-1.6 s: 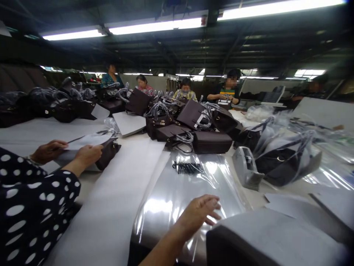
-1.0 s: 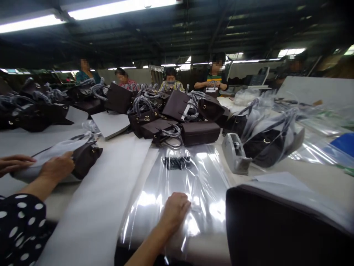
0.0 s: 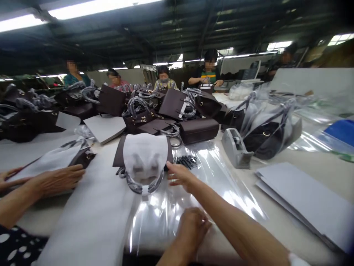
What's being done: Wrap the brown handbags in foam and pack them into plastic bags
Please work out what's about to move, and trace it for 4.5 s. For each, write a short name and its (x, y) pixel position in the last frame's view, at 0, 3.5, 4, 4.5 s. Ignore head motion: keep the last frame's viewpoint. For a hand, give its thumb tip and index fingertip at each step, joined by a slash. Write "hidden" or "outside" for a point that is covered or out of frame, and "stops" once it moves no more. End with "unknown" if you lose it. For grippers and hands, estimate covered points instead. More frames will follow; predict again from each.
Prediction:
clear plastic bag with black logo: (191, 196) (198, 185) (194, 179) (187, 170)
left hand: (209, 221)/(210, 222) (184, 168)/(178, 160) unknown

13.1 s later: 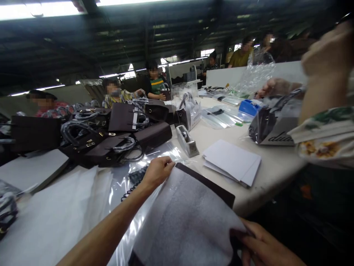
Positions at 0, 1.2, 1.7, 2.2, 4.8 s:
brown handbag wrapped in white foam: (185, 222) hidden hidden (149, 225) (142, 191)
clear plastic bag with black logo: (136, 192) (135, 221) (139, 208) (141, 208) (122, 199)
white cardboard sheet: hidden (230, 170) (230, 170) (230, 170) (156, 262)
left hand: (175, 162)/(172, 169) outside outside/(112, 246) outside/(126, 253) (123, 214)/(131, 209)

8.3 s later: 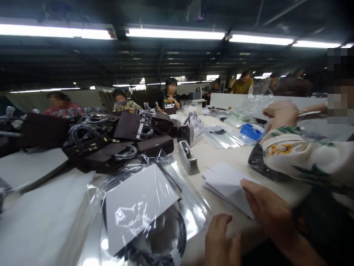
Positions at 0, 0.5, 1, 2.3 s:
brown handbag wrapped in white foam: (145, 214) (146, 210) (148, 199) (152, 214)
clear plastic bag with black logo: (145, 207) (145, 207) (158, 221) (154, 215)
white cardboard sheet: (139, 203) (139, 196) (137, 186) (143, 202)
white cardboard sheet: (232, 186) outside outside hidden
left hand: (234, 236)/(228, 217) (156, 249)/(162, 246) (152, 223)/(153, 222) (160, 256)/(165, 242)
right hand: (248, 197)/(242, 187) outside/(276, 257) (224, 258)/(221, 250) (178, 226)/(175, 217)

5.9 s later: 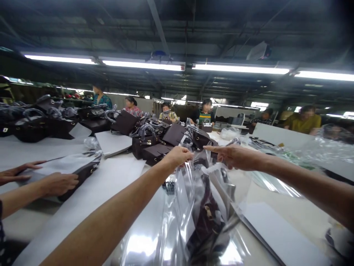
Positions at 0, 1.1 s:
brown handbag wrapped in white foam: (211, 214) (217, 207)
clear plastic bag with black logo: (210, 199) (218, 196)
left hand: (195, 156)/(193, 160) (208, 139)/(209, 146)

